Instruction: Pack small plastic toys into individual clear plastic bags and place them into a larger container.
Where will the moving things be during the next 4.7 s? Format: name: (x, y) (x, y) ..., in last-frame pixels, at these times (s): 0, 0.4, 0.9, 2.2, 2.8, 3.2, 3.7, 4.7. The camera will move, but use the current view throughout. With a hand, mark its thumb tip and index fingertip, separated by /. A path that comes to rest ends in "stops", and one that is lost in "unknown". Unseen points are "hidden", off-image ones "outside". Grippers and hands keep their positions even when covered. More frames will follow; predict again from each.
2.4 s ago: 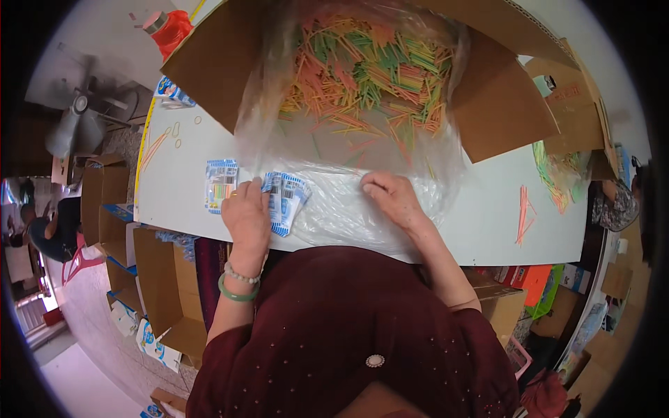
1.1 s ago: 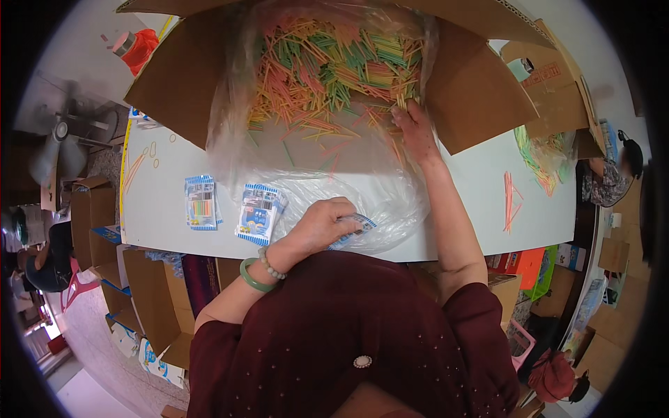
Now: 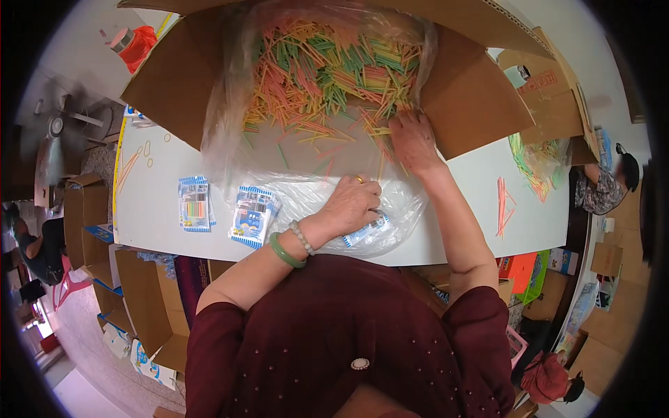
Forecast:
blue-edged clear plastic bag: (365, 229) (365, 229) (365, 229) (362, 189) (313, 174) (316, 190) (321, 209) (317, 192)
bunch of colored plastic sticks: hidden hidden (364, 125) hidden (362, 158) (369, 161) (338, 166) (348, 161)
left hand: (374, 216)/(369, 213) (375, 219)/(368, 213) (376, 219)/(370, 212) (350, 182)/(359, 173) (312, 169)/(317, 165) (312, 183)/(316, 184) (324, 199)/(318, 202) (323, 188)/(322, 180)
right hand: (397, 132)/(394, 127) (375, 123)/(375, 117) (378, 130)/(376, 126) (331, 180)/(329, 163) (353, 159)/(354, 152) (359, 164)/(358, 156) (348, 163)/(339, 149) (339, 167)/(339, 162)

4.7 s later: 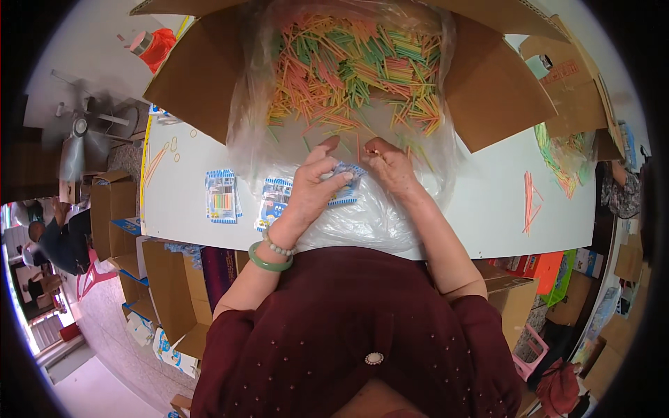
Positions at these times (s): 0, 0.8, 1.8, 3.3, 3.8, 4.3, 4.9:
blue-edged clear plastic bag: (344, 184) (344, 191) (349, 189) (363, 203) (354, 187) (356, 177) (377, 176)
bunch of colored plastic sticks: (374, 154) (385, 155) (405, 160) (384, 167) (377, 165) (367, 169) hidden
left hand: (349, 180)/(348, 173) (345, 182)/(346, 179) (343, 183)/(340, 187) (360, 189)/(362, 186) (351, 176)/(358, 170) (345, 177)/(351, 164) (380, 196)/(375, 181)
right hand: (366, 160)/(366, 155) (372, 158)/(374, 143) (386, 158)/(390, 156) (390, 151)/(385, 155) (366, 168)/(359, 158) (378, 176)/(375, 173) (388, 175)/(390, 174)

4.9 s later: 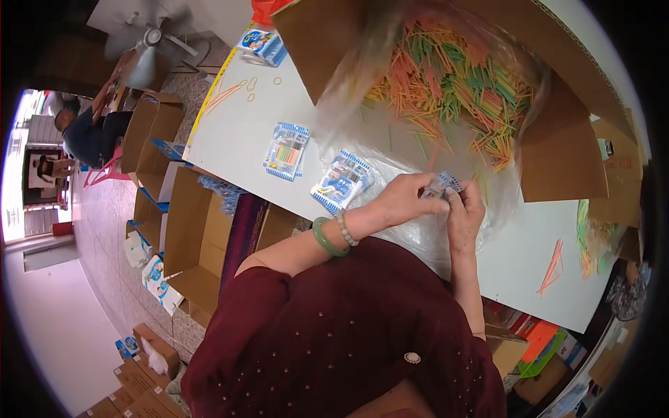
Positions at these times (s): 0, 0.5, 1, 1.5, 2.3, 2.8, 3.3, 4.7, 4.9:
blue-edged clear plastic bag: (441, 188) (397, 181) (298, 147) stops
bunch of colored plastic sticks: hidden hidden hidden hidden (434, 115) (469, 107) hidden hidden hidden
left hand: (439, 206)/(438, 192) (394, 178)/(400, 173) (298, 139)/(298, 132) (395, 192)/(398, 188) (399, 204)/(399, 204) (397, 201)/(396, 200) (425, 176)/(428, 142) (426, 156)/(424, 137) (431, 160)/(432, 151)
right hand: (450, 191)/(452, 191) (396, 191)/(393, 185) (425, 142)/(438, 126) (423, 131)/(418, 113) (442, 131)/(442, 130) (466, 115)/(470, 114) (410, 176)/(413, 161) (425, 160)/(425, 156) (424, 156)/(429, 146)

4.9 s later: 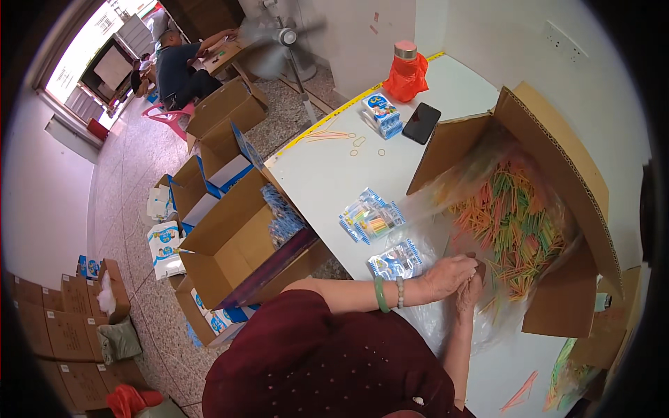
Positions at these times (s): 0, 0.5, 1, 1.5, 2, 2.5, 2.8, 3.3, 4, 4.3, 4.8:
blue-edged clear plastic bag: (395, 261) (395, 261) (395, 261) (395, 261) (400, 256) (443, 271) (441, 275) (438, 277) (444, 295) stops
bunch of colored plastic sticks: hidden hidden (467, 275) (462, 276) (467, 278) (457, 278) (455, 281) (464, 281) (479, 283) (483, 283) (475, 288)
left hand: (469, 276)/(472, 269) (462, 287)/(465, 283) (405, 264)/(405, 256) (394, 255)/(385, 241) (394, 238)/(398, 232) (440, 264)/(443, 261) (436, 270)/(436, 271) (436, 271)/(437, 271) (441, 293)/(438, 290) stops
right hand: (462, 270)/(468, 263) (455, 281)/(458, 273) (458, 270)/(467, 263) (456, 274)/(458, 269) (461, 274)/(465, 264) (450, 274)/(449, 272) (449, 277)/(447, 274) (457, 279)/(457, 277) (494, 277)/(490, 275) (501, 278)/(495, 276) (492, 284)/(486, 283)

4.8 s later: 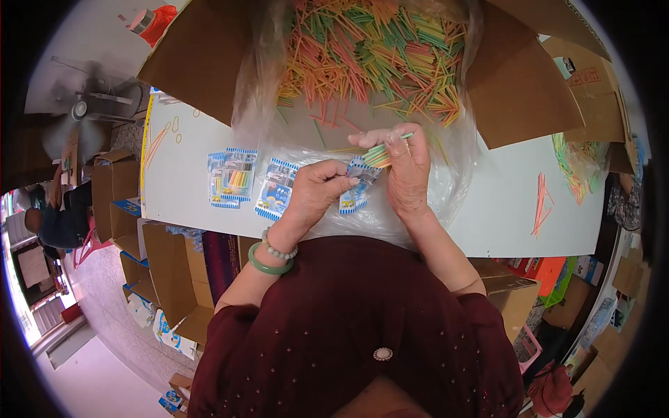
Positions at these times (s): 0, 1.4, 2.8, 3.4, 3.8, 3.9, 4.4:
blue-edged clear plastic bag: (358, 186) (351, 172) (230, 177) stops
blue-edged clear plastic bag: (276, 188) (276, 188) (276, 188) (290, 187) (281, 175) (287, 167) (424, 210)
left hand: (354, 182)/(350, 183) (349, 174)/(354, 163) (260, 184)/(252, 173) (278, 174)/(271, 181) (265, 173)/(264, 162) (278, 169)/(278, 163) (420, 206)/(416, 202)
right hand: (396, 134)/(390, 136) (369, 171)/(368, 172) (333, 202)/(325, 196) (424, 157)/(426, 149) (439, 111)/(436, 105) (449, 110)/(450, 101) (441, 114)/(442, 109)

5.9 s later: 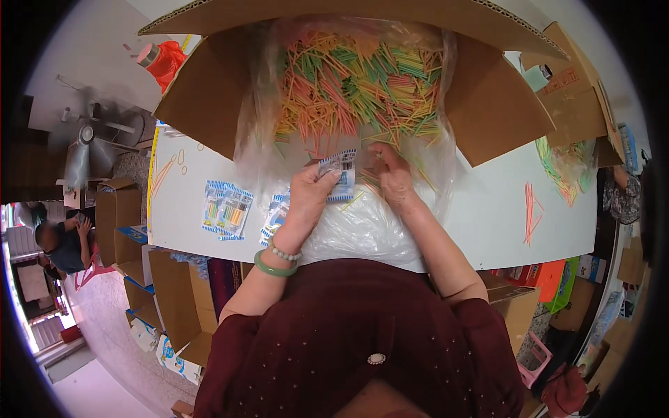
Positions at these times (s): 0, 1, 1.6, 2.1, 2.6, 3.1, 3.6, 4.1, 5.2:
blue-edged clear plastic bag: (338, 175) (343, 195) (358, 194) (359, 192) (360, 210) (358, 204) (354, 194) (353, 202) (359, 208)
bunch of colored plastic sticks: (374, 167) hidden (377, 164) (378, 174) (375, 181) (380, 177) (395, 175) (391, 168) (376, 181)
left hand: (336, 175)/(341, 171) (344, 187)/(336, 193) (358, 195)/(346, 199) (358, 195)/(353, 195) (363, 197)/(369, 195) (353, 187)/(364, 183) (351, 193)/(351, 190) (349, 199)/(341, 200) (359, 202)/(352, 204)
right hand: (373, 161)/(370, 152) (356, 182)/(351, 179) (389, 142)/(384, 146) (382, 158)/(378, 163) (381, 158)/(376, 163) (385, 157)/(382, 160) (395, 164)/(397, 163) (398, 148)/(394, 145) (384, 164)/(380, 169)

